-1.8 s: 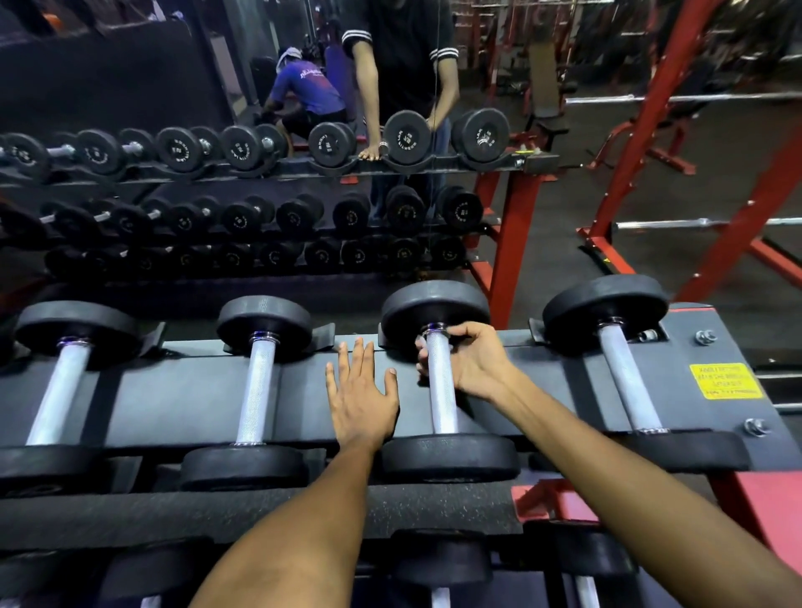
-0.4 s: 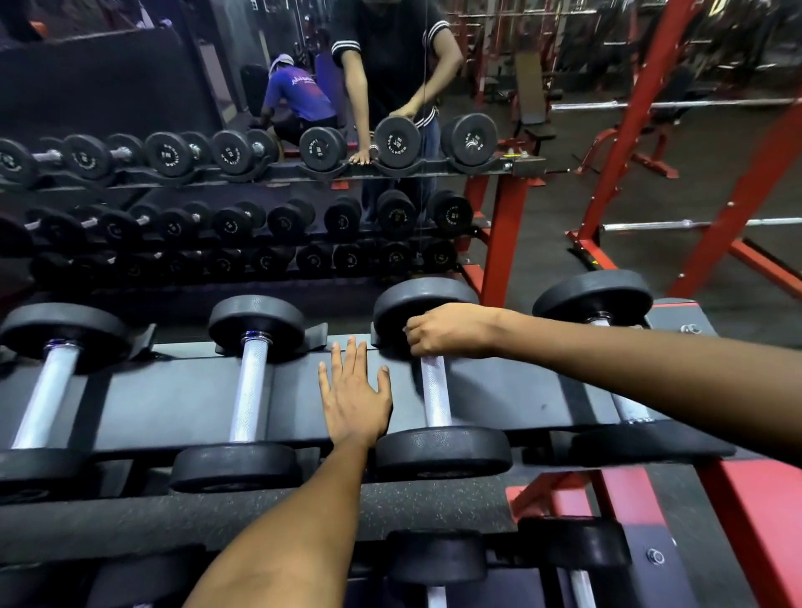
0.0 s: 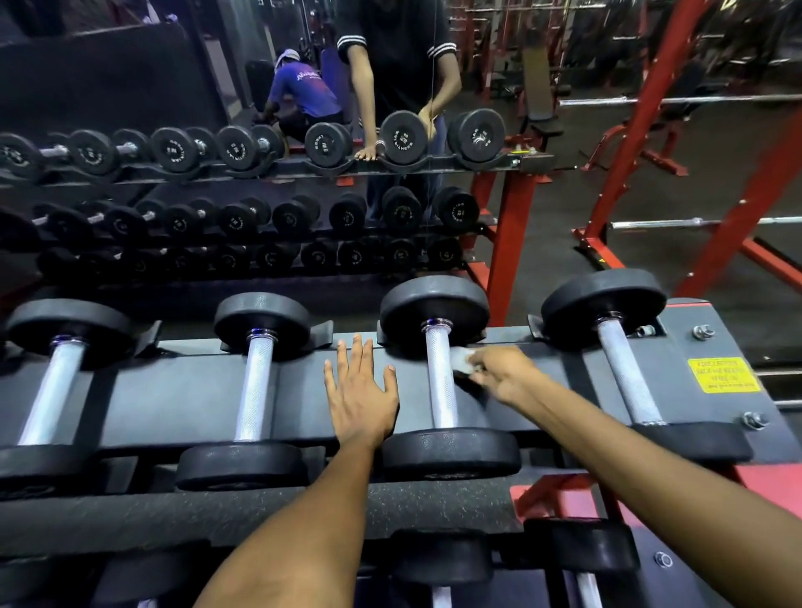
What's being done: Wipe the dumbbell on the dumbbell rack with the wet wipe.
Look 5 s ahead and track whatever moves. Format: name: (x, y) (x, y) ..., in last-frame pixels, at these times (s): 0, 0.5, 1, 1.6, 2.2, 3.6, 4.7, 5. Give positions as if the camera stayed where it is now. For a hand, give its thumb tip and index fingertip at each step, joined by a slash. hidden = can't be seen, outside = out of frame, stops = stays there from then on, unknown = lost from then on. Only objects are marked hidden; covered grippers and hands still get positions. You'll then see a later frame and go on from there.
white wet wipe: (462, 361) (447, 334) (456, 338) (468, 343) (576, 395) (665, 413) (634, 419) (673, 423)
left hand: (386, 363)/(362, 334) (387, 362)/(361, 333) (387, 365)/(361, 336) (388, 369)/(367, 338) (497, 360)/(492, 342) (555, 360)/(519, 327) (558, 360)/(519, 327) (547, 361)/(520, 330)
right hand: (467, 353)/(457, 345) (417, 324)/(422, 320) (417, 325)/(419, 320) (480, 345)/(481, 340) (582, 388)/(590, 379) (663, 418)/(652, 420) (646, 403)/(620, 413) (684, 406)/(663, 409)

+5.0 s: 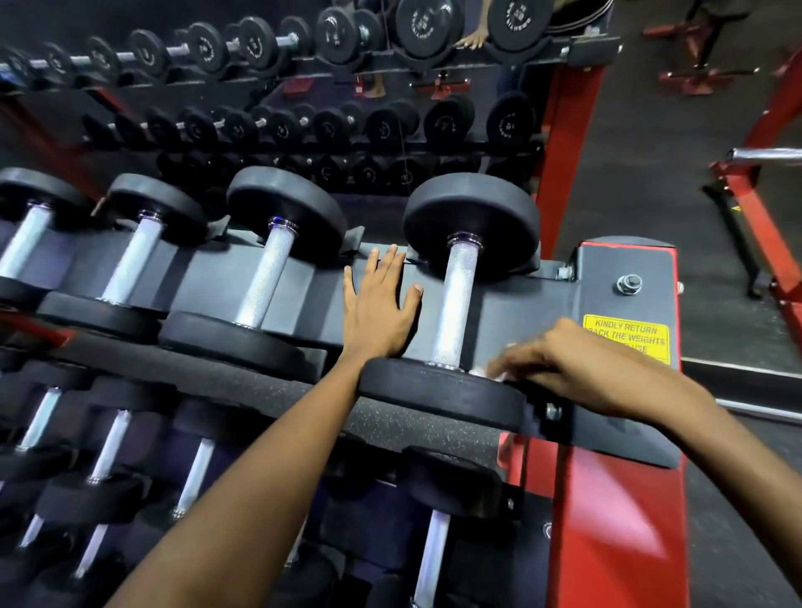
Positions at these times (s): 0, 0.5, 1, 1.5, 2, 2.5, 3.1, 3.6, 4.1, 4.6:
white wet wipe: (484, 374) (418, 348) (478, 301) (488, 295) (467, 276) (437, 289) hidden hidden (439, 346) (495, 299)
right hand: (508, 358)/(479, 356) (458, 366)/(438, 345) (474, 320)/(463, 310) (496, 306)/(479, 293) (464, 308)/(459, 303) (463, 294)/(438, 287) (445, 297)/(442, 302) (458, 349)/(423, 364) (465, 348)/(446, 339) (495, 303)/(484, 298)

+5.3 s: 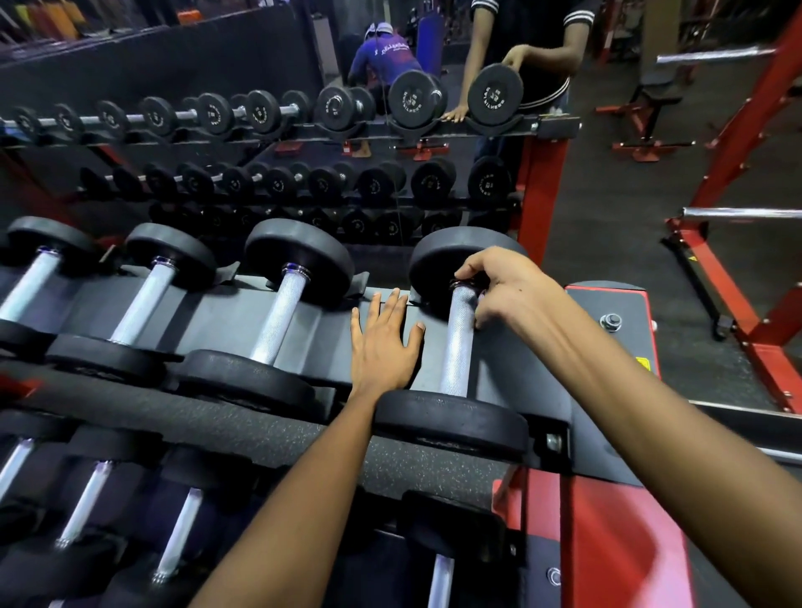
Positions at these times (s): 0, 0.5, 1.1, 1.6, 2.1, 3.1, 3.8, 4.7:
white wet wipe: (485, 311) (477, 292) hidden hidden (504, 318) hidden (455, 297) (504, 356)
right hand: (456, 282)/(469, 273) (467, 280)/(460, 262) (458, 313)/(460, 319) (455, 312)/(457, 312) (507, 320)/(495, 316) (446, 287)/(459, 297) (478, 316)/(456, 312) (507, 363)/(482, 361)

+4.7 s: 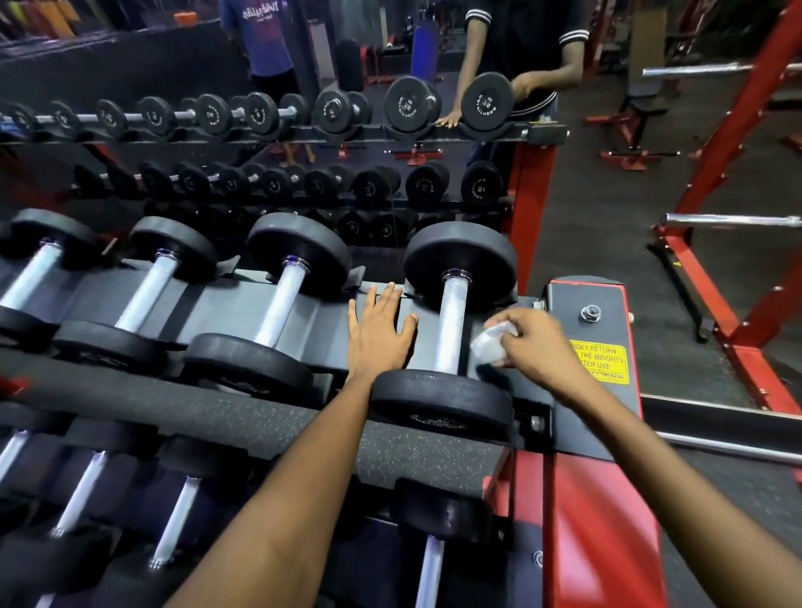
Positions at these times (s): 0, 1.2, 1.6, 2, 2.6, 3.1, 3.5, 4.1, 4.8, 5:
white wet wipe: (491, 342) (440, 381) (415, 583) outside outside outside outside outside outside (449, 562)
left hand: (410, 312)/(395, 281) (353, 403)/(361, 385) (333, 575)/(337, 545) (363, 584)/(358, 544) (395, 554)/(393, 513) stops
right hand: (495, 349)/(471, 347) (445, 369)/(425, 381) (410, 601)/(405, 591) outside outside outside outside/(395, 589) outside outside (449, 591)/(434, 584)

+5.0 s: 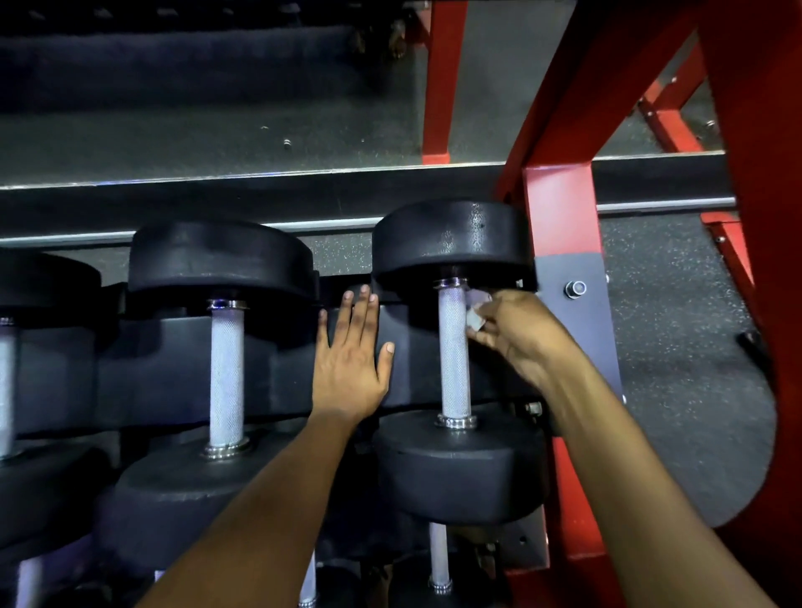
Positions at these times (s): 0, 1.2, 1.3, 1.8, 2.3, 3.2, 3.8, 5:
white wet wipe: (476, 310) (479, 386) (480, 366) (466, 295) (447, 376) hidden hidden hidden
left hand: (384, 341)/(364, 296) (384, 342)/(364, 297) (384, 341)/(364, 296) (384, 340)/(364, 296) (384, 341)/(364, 297) (385, 344)/(350, 302) stops
right hand: (482, 345)/(463, 340) (479, 390)/(456, 393) (482, 364)/(463, 367) (473, 317)/(454, 306) (465, 370)/(449, 373) (452, 373)/(456, 380) (452, 383)/(439, 372) (424, 304)/(426, 297)

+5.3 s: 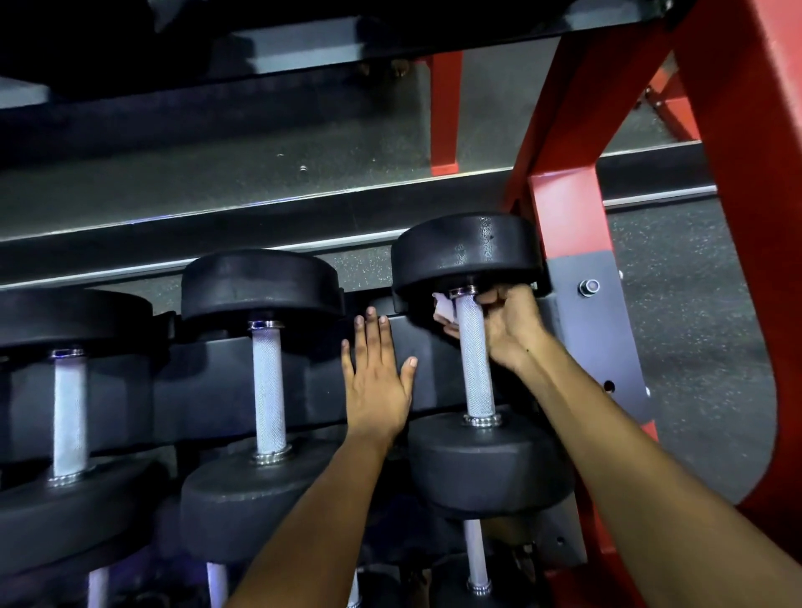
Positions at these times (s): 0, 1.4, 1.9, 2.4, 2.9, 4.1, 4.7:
white wet wipe: (445, 307) hidden (449, 308) (469, 347) (330, 400) (276, 431) (213, 457)
left hand: (406, 354)/(375, 319) (407, 356)/(375, 319) (408, 355)/(377, 320) (399, 365)/(390, 354) (200, 408)/(195, 381) (229, 370)/(207, 337) (225, 371)/(202, 336)
right hand: (475, 308)/(453, 301) (432, 311)/(443, 307) (451, 305)/(449, 302) (465, 352)/(457, 339) (333, 404)/(327, 388) (304, 443)/(283, 439) (206, 440)/(214, 438)

